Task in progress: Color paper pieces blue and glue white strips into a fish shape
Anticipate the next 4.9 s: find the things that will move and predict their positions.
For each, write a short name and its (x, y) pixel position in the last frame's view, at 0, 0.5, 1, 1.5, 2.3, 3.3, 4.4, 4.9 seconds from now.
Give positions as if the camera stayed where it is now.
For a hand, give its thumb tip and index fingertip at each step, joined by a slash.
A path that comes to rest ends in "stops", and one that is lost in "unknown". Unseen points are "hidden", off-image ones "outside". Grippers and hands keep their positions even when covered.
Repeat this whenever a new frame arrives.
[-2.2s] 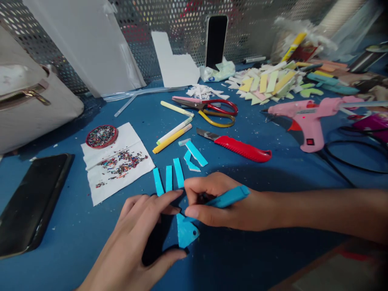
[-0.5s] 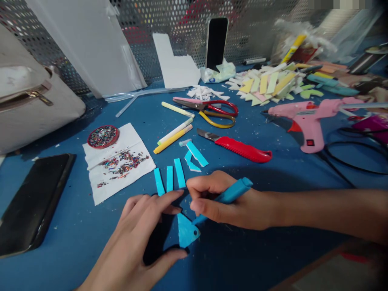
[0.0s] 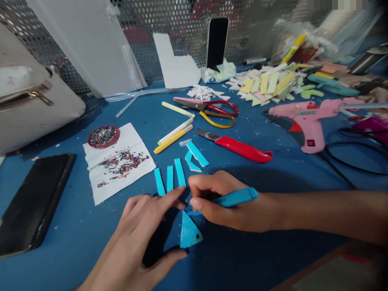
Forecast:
blue marker pen: (224, 201) (221, 199) (223, 203) (225, 207) (226, 209) (221, 212) (222, 214) (234, 186)
blue paper triangle with a black dot: (189, 232) (188, 233) (188, 233) (188, 233) (188, 233) (188, 233) (188, 233) (186, 224)
left hand: (179, 237)/(181, 192) (179, 234)/(180, 192) (180, 235)/(181, 192) (180, 236)/(180, 192) (179, 236)/(180, 193) (178, 235)/(180, 189) (179, 237)/(182, 189) (170, 229)/(176, 187)
right hand: (191, 208)/(210, 209) (189, 209)/(209, 209) (189, 219)/(209, 215) (190, 224)/(212, 219) (192, 233)/(214, 222) (191, 233)/(210, 224) (194, 242)/(212, 228) (203, 190)/(215, 206)

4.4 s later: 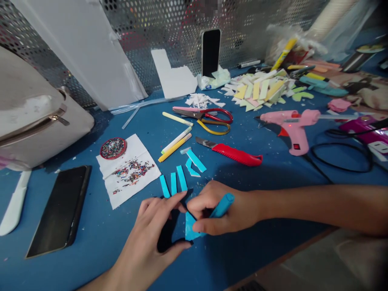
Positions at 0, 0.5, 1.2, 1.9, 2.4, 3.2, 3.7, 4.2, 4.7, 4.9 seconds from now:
blue marker pen: (216, 213) (224, 191) (220, 184) (209, 195) (209, 193) (210, 198) stops
blue paper triangle with a black dot: (191, 230) (189, 222) (185, 215) stops
left hand: (184, 233)/(184, 194) (176, 226)/(179, 193) (174, 225)/(181, 202) (177, 255)/(192, 246) (176, 253)/(190, 242) (179, 254)/(192, 243) (180, 251)/(192, 241) (181, 254)/(193, 243) (180, 256)/(191, 242) (180, 257)/(192, 243)
right hand: (195, 235)/(209, 225) (200, 197)/(211, 208) (198, 176)/(205, 193) (191, 196)/(195, 203) (191, 193)/(195, 203) (190, 196)/(200, 207) stops

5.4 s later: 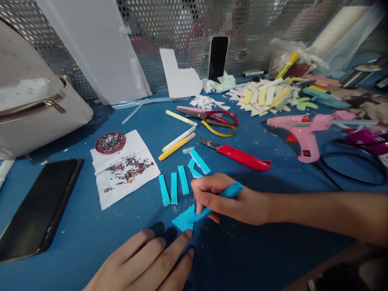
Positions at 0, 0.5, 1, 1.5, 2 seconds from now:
left hand: (180, 272)/(192, 255) (177, 270)/(191, 256) (180, 269)/(193, 254) (179, 269)/(191, 255) (191, 282)/(195, 248)
right hand: (193, 201)/(203, 212) (192, 200)/(203, 214) (194, 194)/(203, 211) (195, 191)/(203, 210) (196, 190)/(204, 208)

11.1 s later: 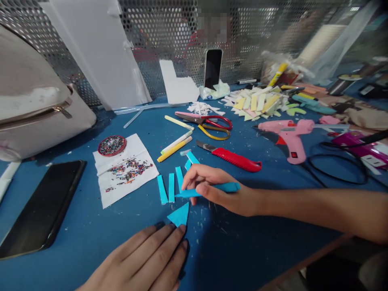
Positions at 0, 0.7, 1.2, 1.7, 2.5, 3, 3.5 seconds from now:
blue marker pen: (208, 191) (208, 202) (207, 203) (210, 203) (210, 200) stops
left hand: (178, 272)/(189, 246) (176, 266)/(188, 250) (174, 258)/(188, 246) (174, 262)/(186, 247) unknown
right hand: (196, 189)/(186, 191) (193, 212)/(192, 211) (192, 210)/(190, 209) (192, 208)/(197, 211) (192, 209)/(199, 213) (192, 208)/(197, 212) (191, 206)/(195, 207)

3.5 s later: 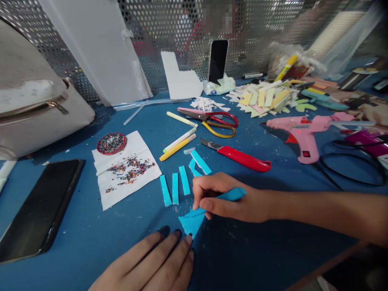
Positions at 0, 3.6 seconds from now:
left hand: (178, 274)/(191, 257) (178, 260)/(192, 251)

